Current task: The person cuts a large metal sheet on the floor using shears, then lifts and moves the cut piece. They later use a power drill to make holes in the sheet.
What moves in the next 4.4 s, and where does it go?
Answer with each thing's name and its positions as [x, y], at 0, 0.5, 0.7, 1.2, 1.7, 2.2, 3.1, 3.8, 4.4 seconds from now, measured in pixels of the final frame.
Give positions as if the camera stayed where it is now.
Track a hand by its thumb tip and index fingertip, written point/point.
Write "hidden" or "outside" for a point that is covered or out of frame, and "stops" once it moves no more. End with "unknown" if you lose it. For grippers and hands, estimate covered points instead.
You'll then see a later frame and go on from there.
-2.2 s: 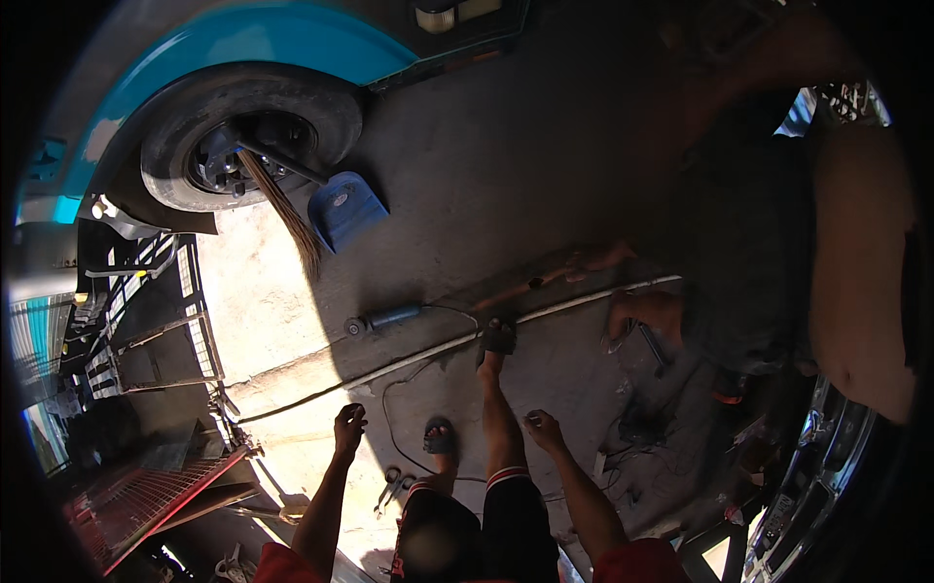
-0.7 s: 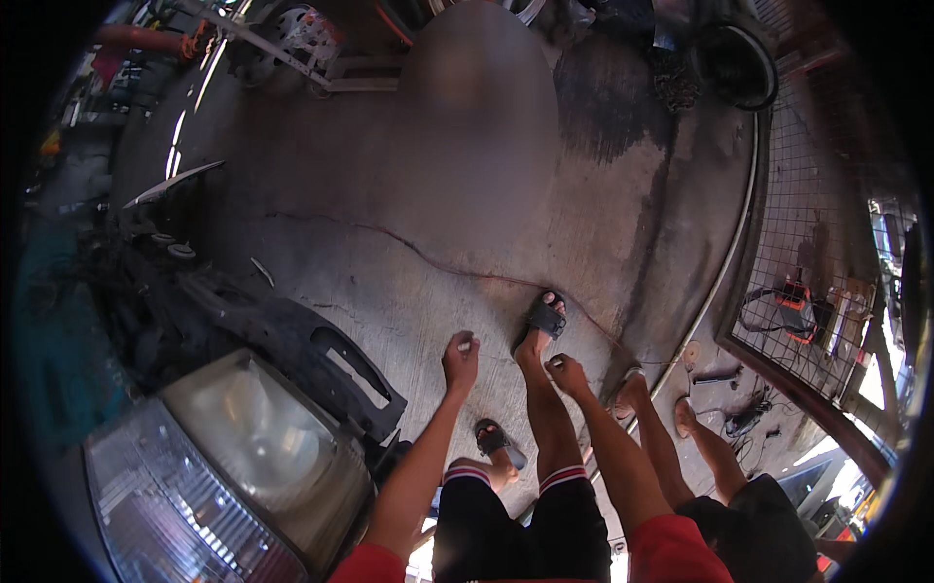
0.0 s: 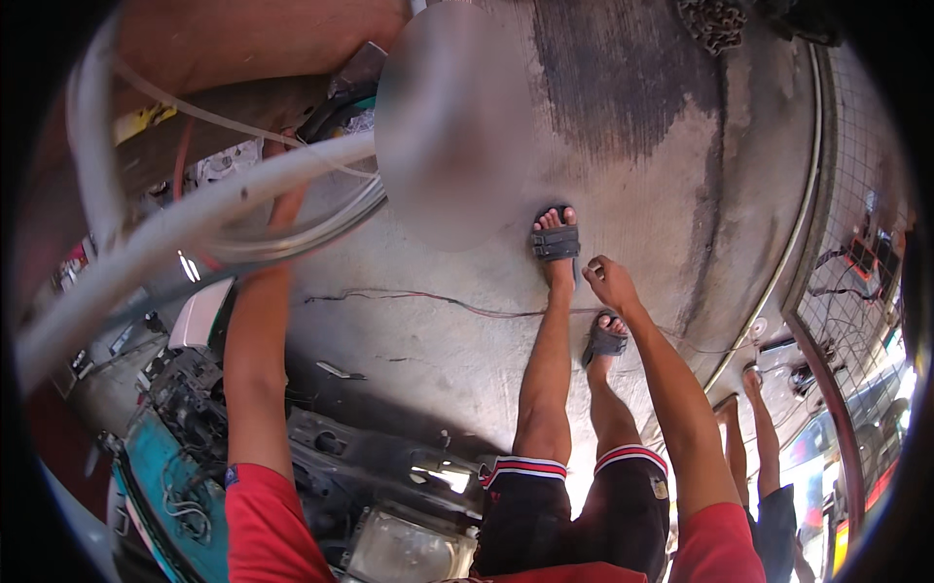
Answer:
teal and black hand rivet gun: [333, 117] [333, 117] [333, 117] [333, 117] [365, 103] [364, 137] [541, 238] [650, 206] [667, 275]
clear plastic bag of rivets: hidden [366, 120] [366, 120] [366, 120] [366, 120] [342, 107] hidden hidden hidden
wooden-handled scraper: [339, 95] [331, 97] [297, 124] [307, 164] hidden hidden hidden hidden hidden
left hand: [305, 151]/[290, 137] [281, 129]/[290, 127] [258, 164]/[271, 157] [293, 183]/[304, 183] [378, 137]/[369, 78] [366, 152]/[349, 118] [557, 284]/[544, 240] [642, 265]/[662, 215] [641, 340]/[696, 283]
right hand: [585, 275]/[593, 268] [569, 256]/[580, 251] [578, 246]/[588, 241] [573, 252]/[583, 246] [560, 236]/[570, 227] [569, 253]/[579, 247] [611, 353]/[610, 350] [573, 398]/[571, 389] [550, 430]/[543, 422]

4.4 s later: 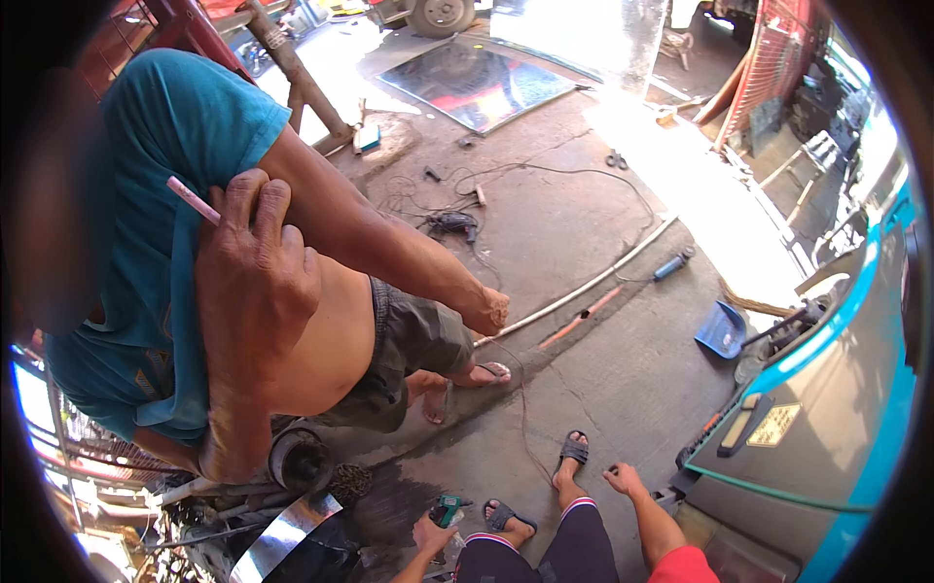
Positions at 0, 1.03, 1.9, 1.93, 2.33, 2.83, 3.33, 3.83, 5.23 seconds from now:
teal and black hand rivet gun: [445, 512] [510, 384] [579, 366] [585, 369] [593, 351] [524, 235] [600, 273] [591, 277] [495, 116]
clear plastic bag of rivets: hidden hidden [633, 348] [639, 350] [608, 284] [565, 210] [595, 217] [622, 225] [510, 79]
left hand: [457, 528]/[431, 513] [524, 395]/[494, 384] [609, 347]/[587, 371] [616, 350]/[597, 376] [617, 331]/[607, 358] [549, 220]/[530, 240] [620, 244]/[615, 272] [604, 244]/[606, 273] [513, 105]/[491, 113]
right hand: [602, 472]/[610, 470] [669, 390]/[669, 392] [622, 189]/[619, 190] [617, 182]/[614, 184] [601, 145]/[598, 147] [589, 148]/[587, 151] [477, 34]/[448, 37] [373, 5]/[329, 38] [499, 86]/[499, 91]

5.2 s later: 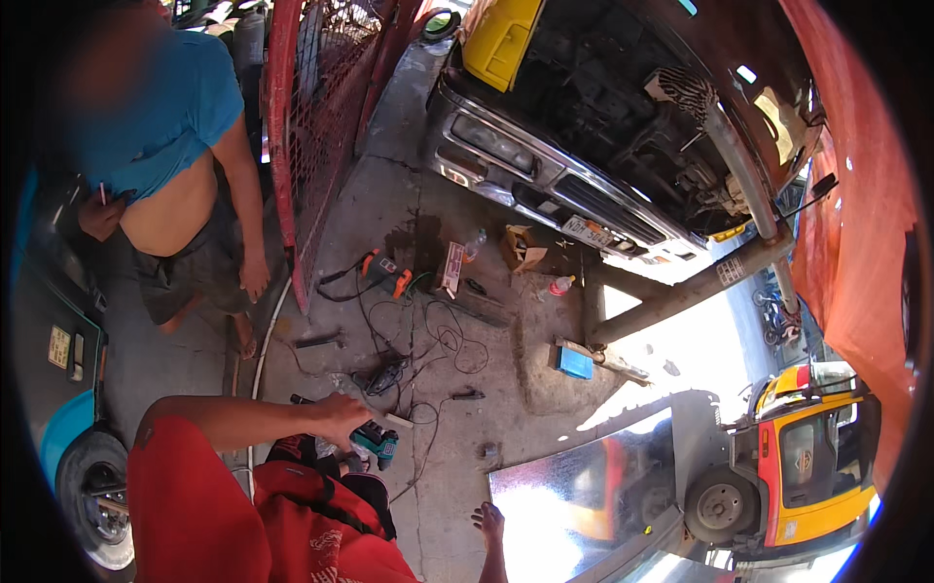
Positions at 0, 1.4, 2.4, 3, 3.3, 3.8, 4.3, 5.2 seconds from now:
teal and black hand rivet gun: [368, 436] [468, 410] hidden [453, 472] [451, 474] [450, 478] [449, 481] [418, 487]
clear plastic bag of rivets: [355, 463] [420, 395] hidden hidden hidden hidden [445, 469] [436, 468]
left hand: [342, 449]/[356, 423] [439, 412]/[449, 403] [457, 463]/[465, 454] [444, 461]/[449, 463] [441, 472]/[445, 475] [439, 476]/[442, 480] [449, 471]/[453, 475] [462, 469]/[461, 471]
right hand: [481, 505]/[481, 504] [342, 522]/[328, 516] [465, 481]/[457, 482] [451, 464]/[447, 466] [445, 462]/[441, 466] [439, 476]/[432, 484] [441, 471]/[431, 484] [428, 468]/[426, 472]

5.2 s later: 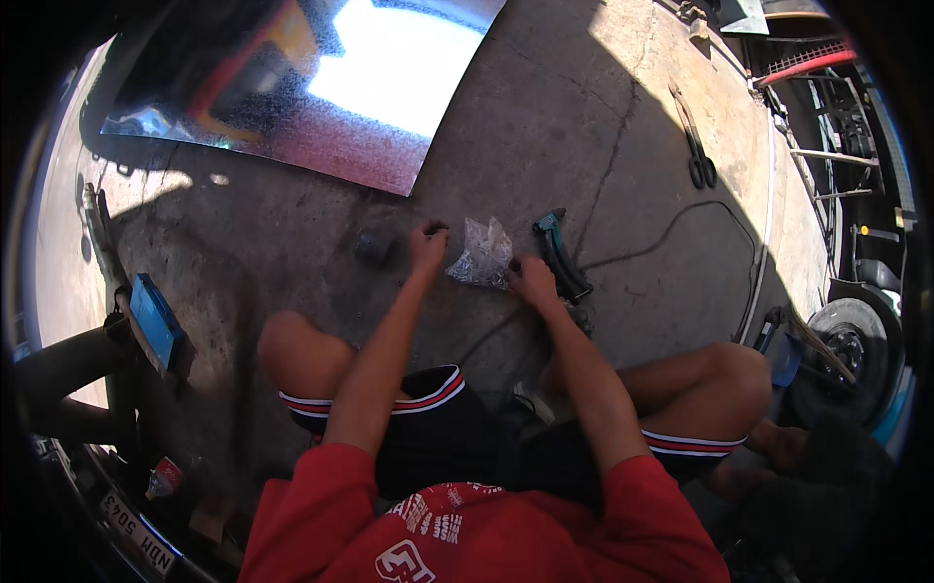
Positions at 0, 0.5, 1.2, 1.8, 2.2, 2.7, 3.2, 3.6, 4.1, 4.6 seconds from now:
teal and black hand rivet gun: [559, 257] [559, 257] [559, 257] [554, 238] [548, 219] [539, 220] stops
dark corded power drill: hidden hidden hidden hidden hidden hidden [520, 448] [512, 460] [505, 468] outside
left hand: [446, 234]/[447, 229] [469, 194]/[463, 187] [487, 262]/[477, 244] [475, 217]/[473, 216] [494, 232]/[494, 229] [483, 245]/[483, 236] [432, 282]/[422, 271] [435, 408]/[426, 404] [514, 441]/[517, 480] outside/[540, 577]
right hand: [508, 274]/[514, 266] [497, 254]/[497, 255] [502, 264]/[509, 264] [526, 241]/[553, 228] [546, 250]/[559, 216] [650, 302]/[638, 268] [583, 250]/[567, 232] [474, 343]/[452, 329] [455, 392]/[439, 386] [504, 552]/[463, 544]

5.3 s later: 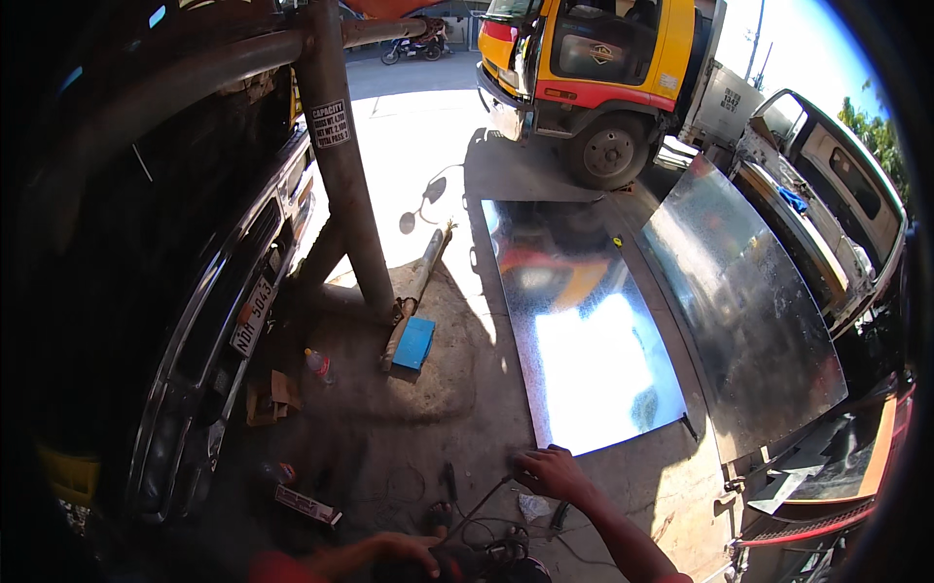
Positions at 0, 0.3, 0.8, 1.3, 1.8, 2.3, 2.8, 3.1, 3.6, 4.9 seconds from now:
dark corded power drill: [460, 561] [458, 499] [637, 462] [542, 459] [376, 447] [264, 433] [289, 435] [228, 423] [379, 464] [290, 435]
left hand: [431, 575]/[458, 556] [418, 539]/[463, 510] [624, 504]/[597, 405] [518, 439]/[512, 411] [354, 459]/[373, 416] [255, 395]/[244, 369] [279, 459]/[282, 386] [220, 431]/[238, 375] [377, 495]/[368, 433] [282, 416]/[283, 409]
right hand: [518, 481]/[519, 468] [499, 542]/[509, 502] [559, 531]/[600, 476] [673, 490]/[673, 489] [786, 443]/[786, 446] [746, 486]/[748, 483] [841, 451]/[842, 454] [850, 474]/[853, 476] [479, 497]/[503, 426] [599, 473]/[607, 486]

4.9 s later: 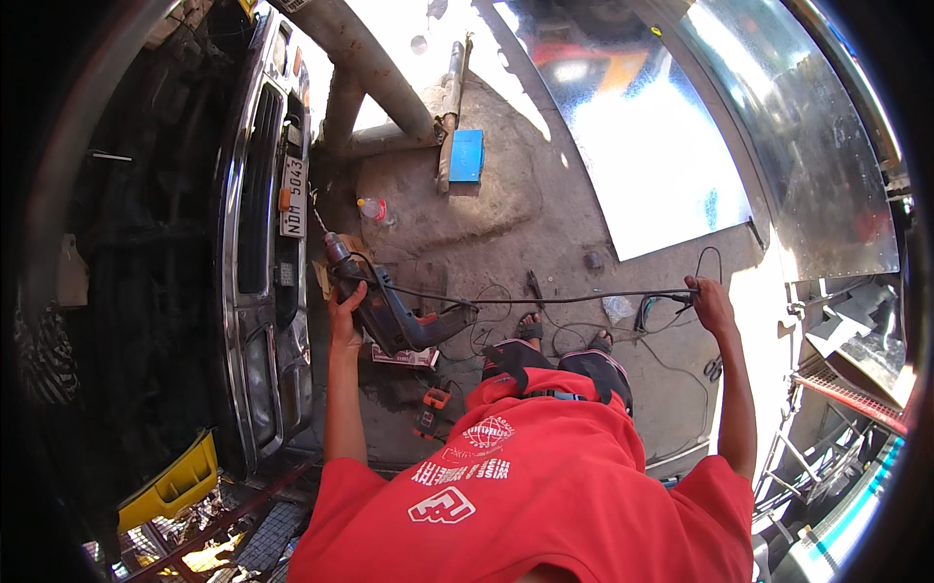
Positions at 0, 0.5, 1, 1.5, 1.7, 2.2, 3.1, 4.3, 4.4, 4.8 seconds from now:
dark corded power drill: [376, 303] [342, 328] [319, 326] [470, 231] [566, 177] [647, 173] [609, 180] [560, 259] stops
left hand: [360, 283]/[358, 274] [336, 315]/[325, 290] [305, 308]/[297, 302] [473, 211]/[457, 187] [576, 180]/[565, 155] [640, 184]/[649, 164] [597, 178]/[623, 186] [554, 260]/[564, 267] [555, 261]/[566, 268] [581, 303]/[585, 304]
right hand: [689, 278]/[697, 293] [767, 269]/[769, 291] [783, 310]/[802, 301] [757, 376]/[765, 377] [617, 404]/[626, 409] [639, 398]/[639, 397] [539, 344]/[517, 328] [530, 354]/[530, 360] [538, 359]/[537, 366] [564, 357]/[565, 364]

